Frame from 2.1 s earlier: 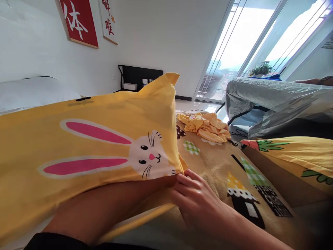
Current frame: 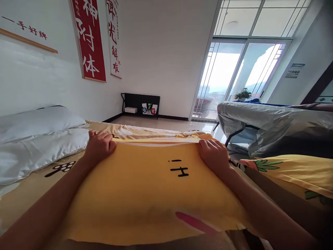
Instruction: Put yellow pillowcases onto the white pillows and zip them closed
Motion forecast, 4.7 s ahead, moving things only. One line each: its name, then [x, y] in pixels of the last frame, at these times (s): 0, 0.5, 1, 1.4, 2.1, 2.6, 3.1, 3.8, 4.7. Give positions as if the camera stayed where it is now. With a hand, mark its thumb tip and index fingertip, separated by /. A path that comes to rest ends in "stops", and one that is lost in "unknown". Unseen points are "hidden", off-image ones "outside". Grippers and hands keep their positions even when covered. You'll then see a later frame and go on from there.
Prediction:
pillow in yellow bunny pillowcase: [152, 184] [147, 186] [143, 185] [143, 187] [140, 184] [135, 186] [137, 180] [140, 179] [144, 180]
left hand: [111, 141]/[109, 146] [119, 149]/[118, 152] [130, 140]/[129, 140] [129, 146]/[129, 150] [125, 143]/[127, 145] [92, 154]/[98, 156] [95, 160]/[99, 158] [95, 160]/[100, 160] [97, 162]/[103, 162]
right hand: [201, 144]/[201, 147] [182, 156]/[181, 156] unknown

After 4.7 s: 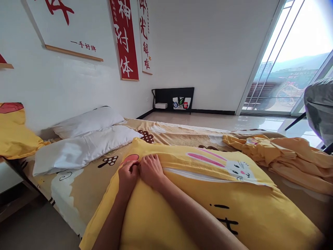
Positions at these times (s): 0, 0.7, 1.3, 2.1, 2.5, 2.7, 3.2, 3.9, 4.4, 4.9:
pillow in yellow bunny pillowcase: [190, 198] [191, 200] [189, 199] [192, 199] [192, 200] [193, 199] [193, 199] [188, 201] [181, 202] [180, 204]
left hand: [135, 165]/[140, 164] [136, 165]/[137, 163] [134, 164]/[138, 163] [133, 165]/[138, 163] [133, 166]/[137, 163] [132, 166]/[138, 162] [136, 166]/[141, 165] [135, 166]/[141, 164] [134, 166]/[141, 164] [144, 165]/[147, 164]
right hand: [142, 164]/[143, 164] [134, 166]/[135, 167] [140, 165]/[143, 160] [138, 167]/[142, 163] [139, 164]/[140, 163] [139, 165]/[140, 165] [143, 162]/[145, 161] [182, 163]/[182, 167] [191, 165]/[191, 170] [206, 169]/[207, 174]

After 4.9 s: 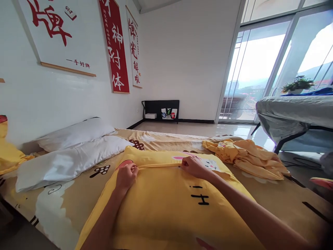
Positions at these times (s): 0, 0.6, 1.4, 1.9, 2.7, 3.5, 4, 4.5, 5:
pillow in yellow bunny pillowcase: [166, 196] [171, 196] [172, 193] [175, 183] [173, 182] [172, 190] [175, 199] [176, 198] [168, 187]
left hand: [137, 168]/[139, 167] [179, 162]/[180, 166] [218, 168]/[213, 166] [219, 163]/[215, 165] [218, 167]/[215, 168] [148, 167]/[152, 160] [133, 165]/[137, 164] [155, 145]/[158, 145] [160, 155]/[161, 156]
right hand: [185, 166]/[185, 170] [195, 168]/[194, 172] [227, 175]/[227, 180] [233, 173]/[232, 177] [242, 178]/[240, 182] [227, 173]/[227, 176] [238, 176]/[234, 182] [214, 148]/[211, 150] [179, 160]/[177, 157]

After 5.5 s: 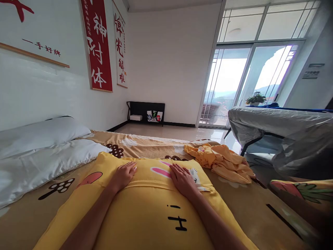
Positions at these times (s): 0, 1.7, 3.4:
pillow in yellow bunny pillowcase: [148, 206] [148, 227] [148, 227]
left hand: [135, 168]/[137, 163] [84, 222]/[84, 197] [75, 230]/[83, 199]
right hand: [172, 172]/[169, 166] [235, 234]/[238, 213] [235, 205]/[225, 188]

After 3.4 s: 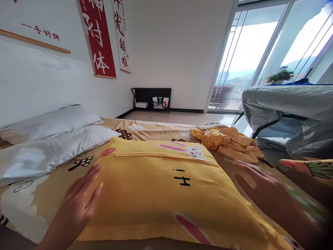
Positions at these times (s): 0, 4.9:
left hand: [100, 187]/[103, 166] [139, 182]/[145, 170]
right hand: [236, 175]/[229, 161] [217, 200]/[211, 180]

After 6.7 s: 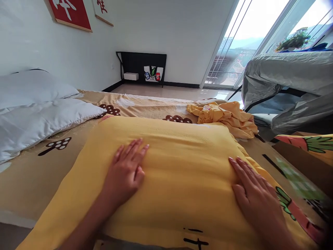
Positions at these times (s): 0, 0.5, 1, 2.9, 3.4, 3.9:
pillow in yellow bunny pillowcase: [164, 175] [168, 172] [168, 185] [167, 158] [167, 157] [162, 155]
left hand: [138, 167]/[147, 146] [74, 201]/[68, 181] [134, 117]/[143, 102] [106, 119]/[102, 114] [94, 114]/[102, 114] [86, 111]/[88, 117]

